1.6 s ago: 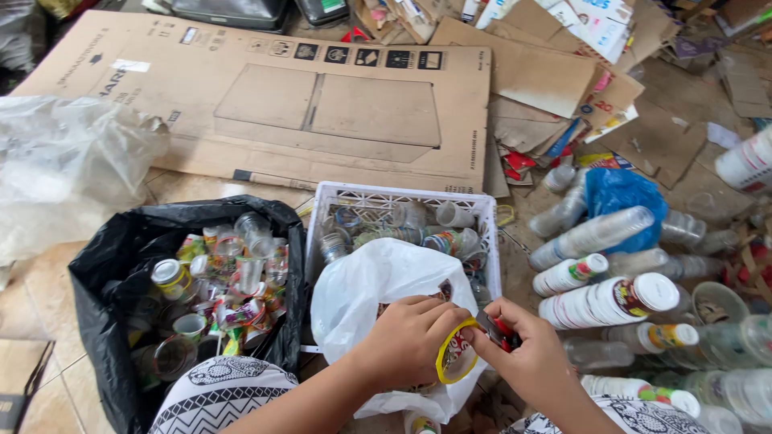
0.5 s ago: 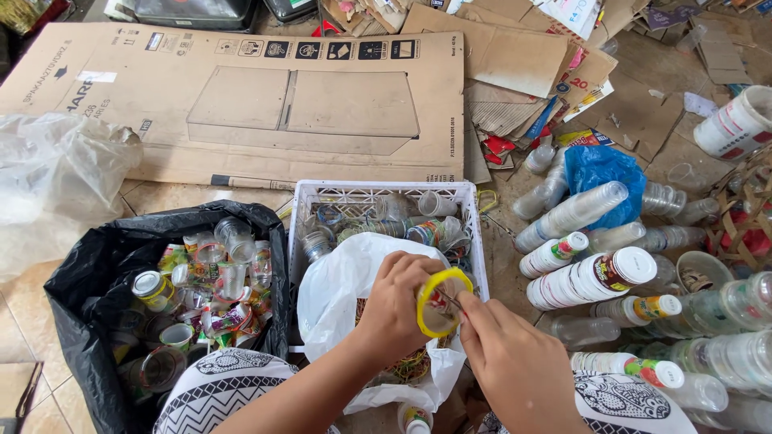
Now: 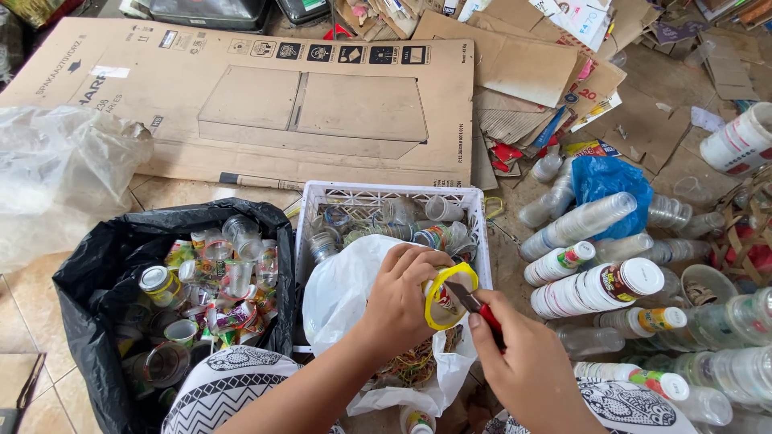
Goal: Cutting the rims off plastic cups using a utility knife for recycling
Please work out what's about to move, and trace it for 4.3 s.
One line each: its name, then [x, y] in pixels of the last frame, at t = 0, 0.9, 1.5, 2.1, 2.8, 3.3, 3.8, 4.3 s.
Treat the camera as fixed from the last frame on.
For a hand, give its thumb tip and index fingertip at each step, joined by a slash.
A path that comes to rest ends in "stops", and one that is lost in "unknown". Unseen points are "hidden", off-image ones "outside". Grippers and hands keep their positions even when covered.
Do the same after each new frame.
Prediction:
yellow-rimmed Teh Gelas plastic cup: [444, 298] [416, 309] [324, 298] [405, 349] [427, 357] [396, 391] [364, 418] [363, 419]
red utility knife: [481, 313] [459, 312] [443, 329] [465, 326] [487, 331] [503, 343] [467, 389] [458, 394]
left hand: [462, 299]/[439, 273] [423, 306]/[428, 296] [340, 313]/[311, 270] [409, 367]/[402, 308] [420, 397]/[428, 321] [391, 425]/[411, 408] [364, 422]/[393, 430] [361, 418]/outside
right hand: [475, 328]/[474, 300] [440, 327]/[453, 331] [432, 346]/[431, 329] [442, 328]/[433, 306] [484, 307]/[463, 297] [460, 359]/[468, 351] [427, 397]/[448, 388] [421, 401]/[434, 391]

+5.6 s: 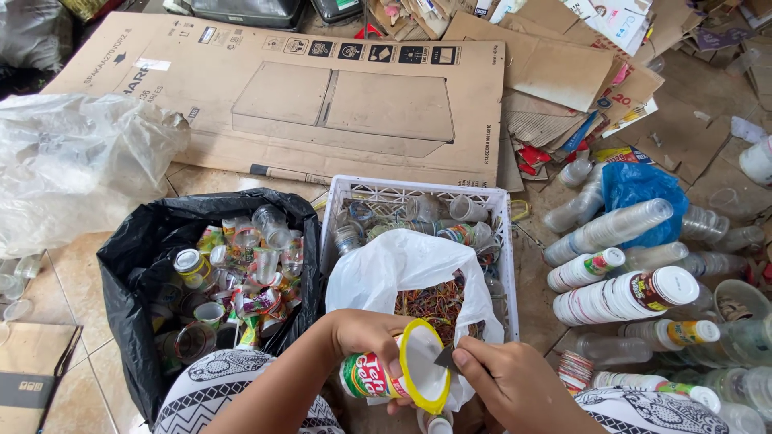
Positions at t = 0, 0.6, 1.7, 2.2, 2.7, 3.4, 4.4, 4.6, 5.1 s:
yellow-rimmed Teh Gelas plastic cup: [393, 370] [395, 363] [409, 349] [410, 347] [411, 342] [413, 334] [415, 326] stops
red utility knife: [464, 365] [465, 362] [468, 348] [467, 347] [464, 343] [468, 340] [465, 335] [464, 334] [456, 332]
left hand: [387, 372]/[416, 392] [389, 370]/[421, 381] [414, 371]/[432, 364] [416, 369]/[433, 361] [416, 363]/[433, 357] [413, 365]/[425, 342] [412, 361]/[421, 333] [413, 361]/[419, 331] [421, 363]/[429, 327]
right hand: [460, 359]/[466, 370] [463, 358]/[473, 374] [470, 344]/[472, 360] [467, 341]/[472, 360] [464, 338]/[469, 357] [472, 337]/[475, 357] [467, 331]/[473, 354] [465, 329]/[472, 352] [455, 328]/[460, 346]

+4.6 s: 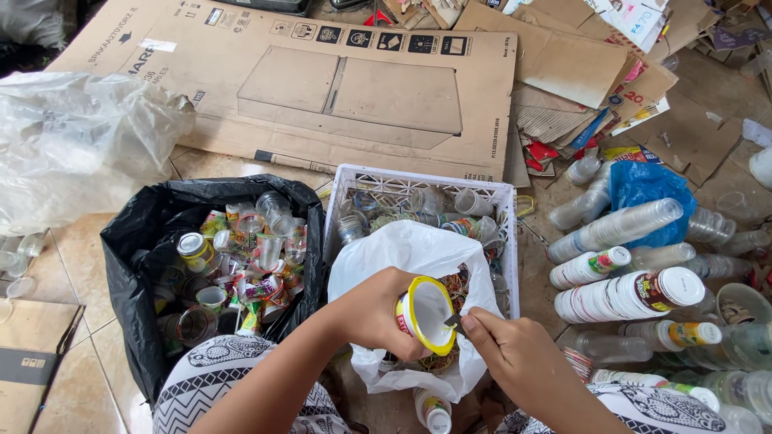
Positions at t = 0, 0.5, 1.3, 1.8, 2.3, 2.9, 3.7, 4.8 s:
yellow-rimmed Teh Gelas plastic cup: [420, 317] [421, 316] [433, 338] [397, 338] [451, 307] [456, 327] [434, 289] [429, 300]
red utility knife: [467, 328] [459, 326] [499, 301] [504, 299] [533, 306] [537, 353] [474, 325] [446, 298]
left hand: [417, 353]/[422, 324] [425, 355]/[433, 320] [442, 374]/[418, 335] [398, 340]/[394, 333] [442, 327]/[471, 285] [450, 351]/[477, 300] [419, 318]/[454, 271] [421, 326]/[455, 282]
right hand: [469, 323]/[475, 346] [459, 322]/[463, 340] [500, 292]/[495, 314] [505, 292]/[503, 319] [539, 290]/[531, 320] [548, 348]/[521, 316] [492, 354]/[475, 316] [461, 320]/[455, 312]

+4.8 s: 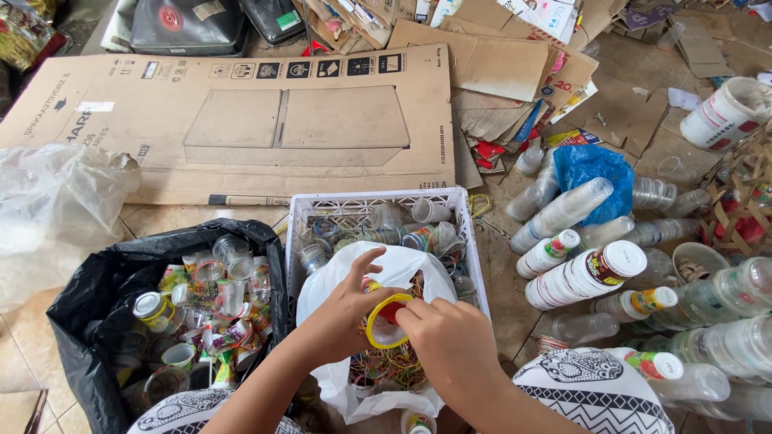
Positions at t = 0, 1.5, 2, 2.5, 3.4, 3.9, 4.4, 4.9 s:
yellow-rimmed Teh Gelas plastic cup: [385, 316] [379, 300] [375, 303] [375, 297] [384, 333] [384, 387] [376, 386] [387, 371]
red utility knife: [396, 312] [430, 320] [433, 329] [430, 352] [497, 321] [470, 369] [455, 381] [453, 384]
left hand: [382, 344]/[406, 294] [375, 314]/[409, 295] [377, 316]/[402, 294] [377, 315]/[401, 297] [411, 360]/[370, 304] [397, 424]/[391, 354] [390, 418]/[384, 353] [398, 396]/[395, 338]
right hand: [414, 331]/[407, 325] [456, 343]/[447, 324] [462, 350]/[453, 328] [456, 368]/[442, 352] [506, 334]/[501, 318] [476, 367]/[464, 367] [455, 395]/[463, 381] [450, 399]/[457, 386]

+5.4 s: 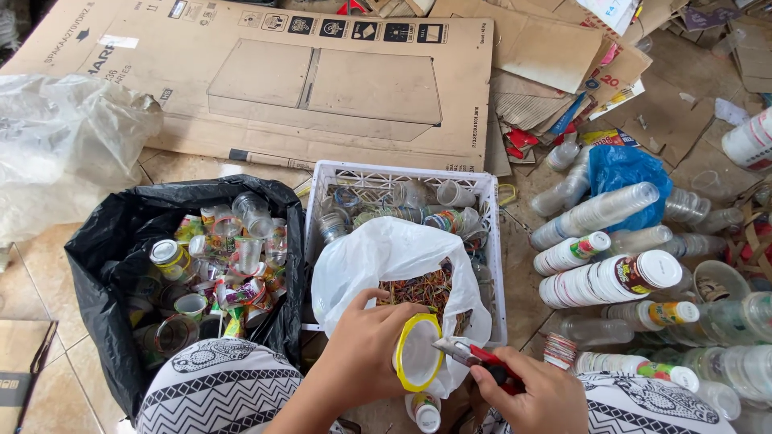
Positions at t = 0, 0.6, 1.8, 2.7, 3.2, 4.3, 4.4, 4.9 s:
yellow-rimmed Teh Gelas plastic cup: [413, 351] [419, 352] [416, 342] [419, 344] [419, 341] [415, 337] stops
left hand: [419, 369]/[423, 317] [425, 376]/[430, 321] [426, 374]/[429, 311] [409, 348]/[432, 307] [407, 348]/[430, 304] [417, 346]/[427, 303] [418, 344]/[426, 302] [398, 325]/[420, 300]
right hand: [478, 373]/[488, 364] [488, 360]/[501, 349] [482, 368]/[486, 368] [483, 358]/[498, 343] [481, 368]/[495, 355] [473, 364]/[485, 347] stops

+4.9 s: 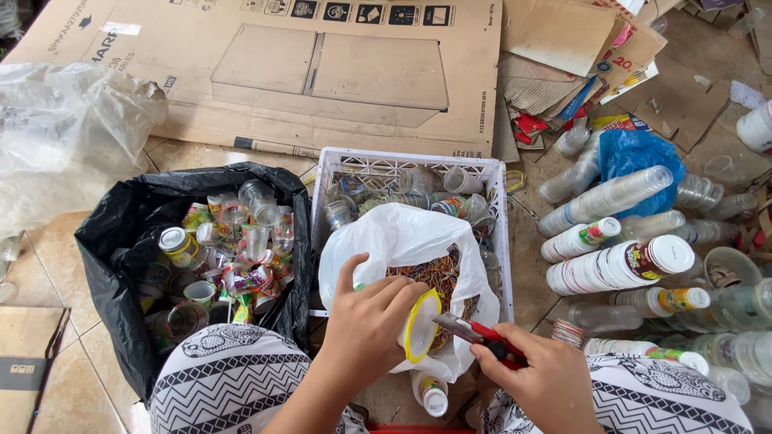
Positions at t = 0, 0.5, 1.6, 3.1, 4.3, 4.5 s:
yellow-rimmed Teh Gelas plastic cup: [415, 323] [419, 322] [415, 315] [423, 319] [393, 383] [404, 393]
red utility knife: [485, 339] [491, 340] [488, 338] [503, 310] [496, 315] [517, 332]
left hand: [400, 316]/[422, 290] [418, 316]/[430, 290] [430, 308]/[424, 283] [436, 307]/[435, 290] [420, 360]/[399, 346] [429, 370]/[410, 359]
right hand: [478, 353]/[488, 337] [481, 351]/[501, 338] [479, 350]/[494, 338] [462, 328]/[489, 328] [476, 330]/[480, 325] [495, 348]/[500, 343]

